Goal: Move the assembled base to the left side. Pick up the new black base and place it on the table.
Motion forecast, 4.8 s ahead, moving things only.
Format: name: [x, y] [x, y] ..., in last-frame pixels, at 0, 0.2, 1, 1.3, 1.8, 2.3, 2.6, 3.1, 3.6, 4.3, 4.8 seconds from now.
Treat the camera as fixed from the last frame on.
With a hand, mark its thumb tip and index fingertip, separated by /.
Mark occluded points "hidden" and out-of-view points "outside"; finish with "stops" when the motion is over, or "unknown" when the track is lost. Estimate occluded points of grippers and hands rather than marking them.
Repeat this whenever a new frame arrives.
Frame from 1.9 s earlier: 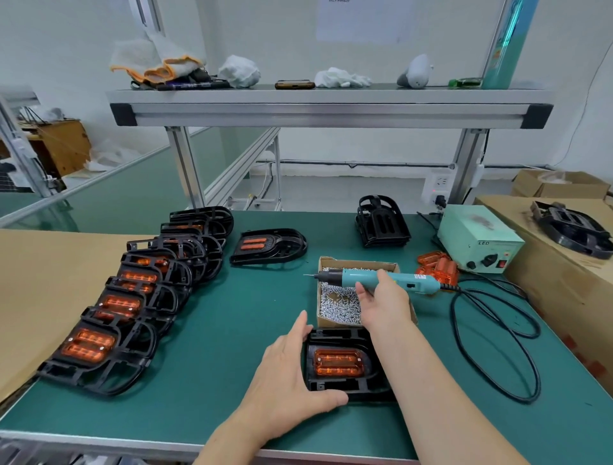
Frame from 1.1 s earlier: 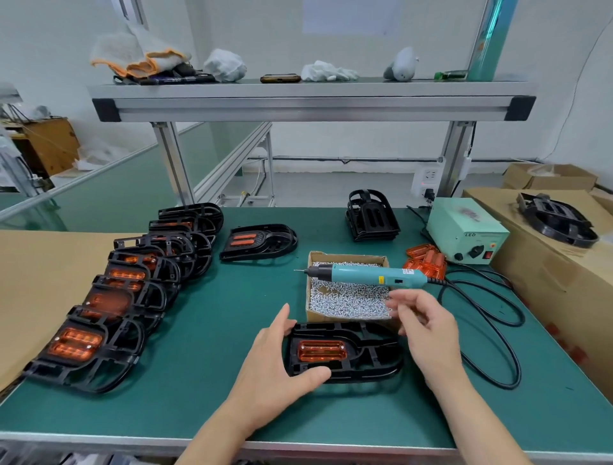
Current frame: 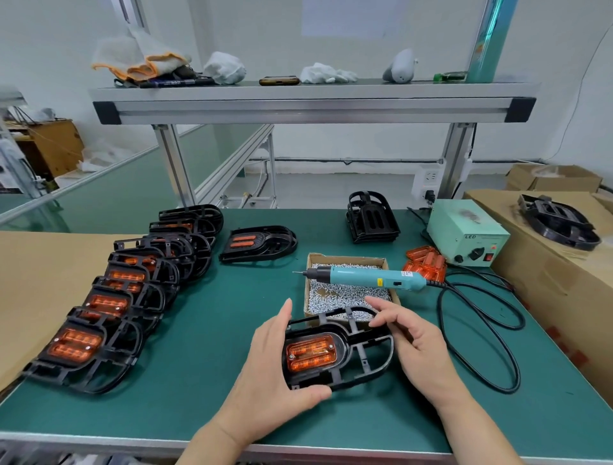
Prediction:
black base with fitted orange reflector: [337, 350] [335, 348] [331, 305] [334, 295] [268, 254] [255, 249] stops
left hand: [328, 394]/[291, 300] [327, 393]/[289, 300] [248, 308]/[251, 308] [313, 328]/[315, 346] [260, 281]/[267, 287] [243, 263]/[251, 272] [245, 264]/[251, 279] [269, 301]/[273, 302] [279, 316]/[288, 319] stops
right hand: [386, 327]/[370, 326] [386, 325]/[367, 324] [375, 321]/[369, 312] [379, 316]/[371, 312] [357, 330]/[351, 317] [357, 334]/[349, 322] [356, 333]/[348, 320] [357, 333]/[349, 318] [374, 242]/[365, 233] [385, 238]/[374, 220] [380, 243]/[375, 230]

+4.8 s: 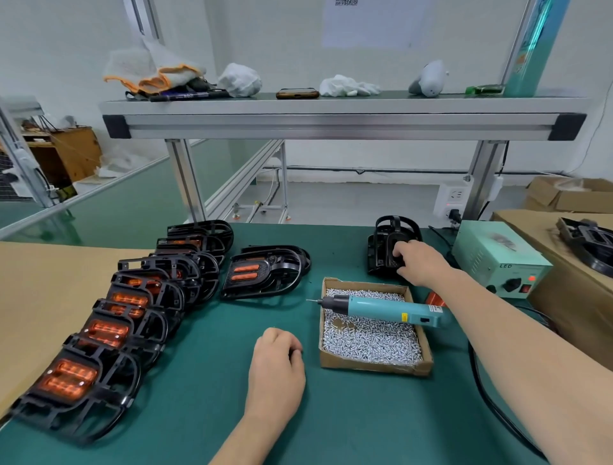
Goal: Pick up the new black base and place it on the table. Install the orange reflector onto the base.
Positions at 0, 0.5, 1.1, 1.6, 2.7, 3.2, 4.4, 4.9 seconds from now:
black plastic base: [394, 244] [400, 241] [383, 257] [348, 317] [372, 416] [369, 416] stops
left hand: [293, 348]/[301, 354] [292, 350]/[300, 355] [307, 339]/[306, 343] [334, 342]/[346, 333] outside/[343, 349] [318, 371]/[312, 348] [307, 363]/[313, 360] [309, 368]/[311, 358]
right hand: [402, 268]/[395, 253] [405, 259]/[401, 242] [383, 309]/[383, 278] [349, 385]/[346, 352] [425, 385]/[418, 371] [428, 376]/[422, 370] [452, 276]/[452, 284] [434, 299]/[430, 272]

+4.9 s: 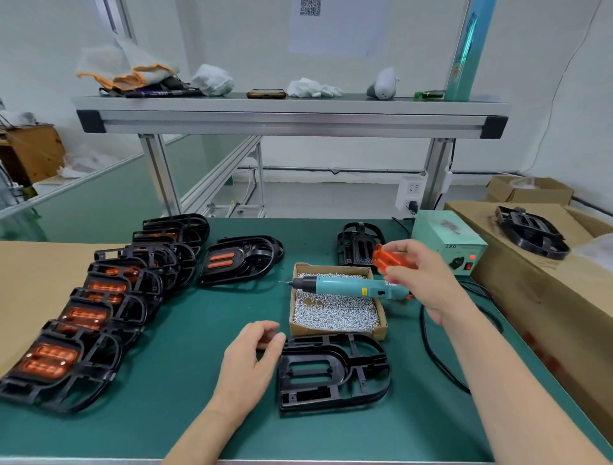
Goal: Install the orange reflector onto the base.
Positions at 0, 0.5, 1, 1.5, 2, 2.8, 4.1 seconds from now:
orange reflector: [393, 261] [341, 302] [317, 336] [311, 344] [308, 345] [305, 370] [308, 375]
left hand: [281, 337]/[282, 330] [294, 347]/[285, 307] [304, 354]/[291, 303] [306, 353]/[298, 325] [305, 355]/[298, 331] [267, 343]/[273, 345] [295, 366]/[294, 340]
right hand: [387, 273]/[383, 250] [348, 305]/[336, 284] [330, 327]/[315, 316] [327, 328]/[312, 322] [337, 339]/[330, 330] [321, 354]/[323, 358] [341, 264]/[330, 279]

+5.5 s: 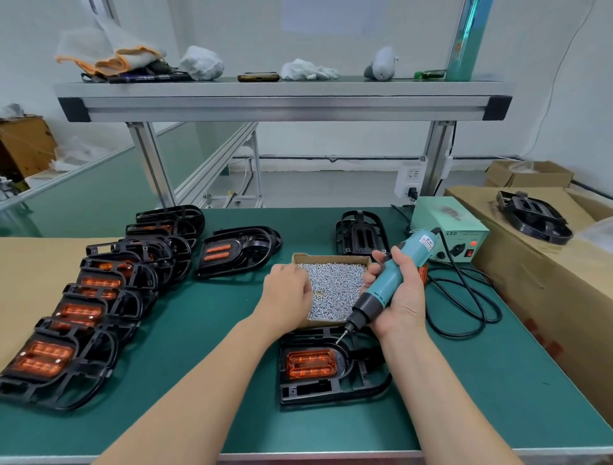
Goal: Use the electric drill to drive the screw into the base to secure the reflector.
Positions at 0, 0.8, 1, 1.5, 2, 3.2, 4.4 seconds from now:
teal electric screwdriver: [391, 278] [406, 267] [405, 266] [403, 267] [402, 268] [403, 262] [362, 262]
left hand: [306, 284]/[307, 290] [312, 341]/[310, 329] [320, 348]/[319, 335] [324, 350]/[323, 335] [315, 347]/[328, 328] [308, 351]/[313, 331] [310, 368]/[324, 365]
right hand: [384, 247]/[375, 251] [392, 232]/[396, 239] [390, 233]/[395, 242] [385, 236]/[395, 244] [384, 240]/[393, 254] [375, 245]/[387, 256] [333, 260]/[343, 272]

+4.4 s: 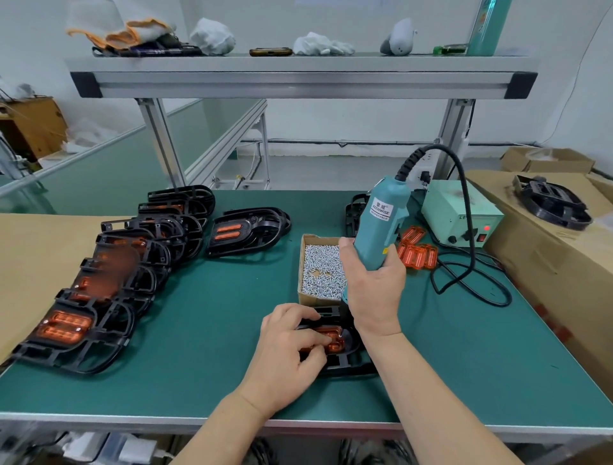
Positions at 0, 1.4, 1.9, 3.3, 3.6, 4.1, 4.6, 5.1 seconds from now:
teal electric screwdriver: [374, 242] [425, 267] stops
left hand: [318, 345]/[332, 343] [322, 345]/[330, 331] [344, 374]/[326, 310] [331, 279]/[337, 282] [332, 279]/[336, 284] [291, 287]/[296, 285] [281, 309]/[285, 300] [282, 303]/[290, 305]
right hand: [344, 239]/[354, 251] [434, 246]/[424, 252] [428, 251]/[420, 253] [426, 251]/[420, 254] [426, 252]/[421, 254] [427, 251]/[421, 253] [416, 250]/[418, 250] [420, 236]/[415, 243]

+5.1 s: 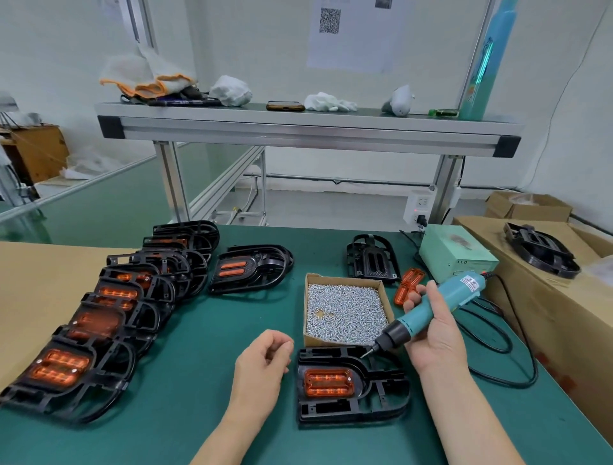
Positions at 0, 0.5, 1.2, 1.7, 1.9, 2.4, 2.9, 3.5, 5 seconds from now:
teal electric screwdriver: [430, 310] [400, 311] [403, 313] [400, 315] [401, 316] [398, 316] [399, 310] [394, 308] [389, 302]
left hand: [287, 345]/[297, 347] [319, 356]/[327, 360] [322, 365]/[327, 364] [320, 362]/[323, 360] [320, 366]/[323, 364] [321, 363]/[330, 365] [316, 355]/[320, 361] [313, 362]/[329, 341] [312, 365]/[325, 340]
right hand: [425, 281]/[419, 286] [393, 274]/[392, 286] [394, 278]/[394, 288] [392, 280]/[393, 288] [391, 281]/[393, 288] [388, 282]/[391, 289] [385, 280]/[391, 286] [383, 276]/[384, 284] [376, 272]/[378, 283]

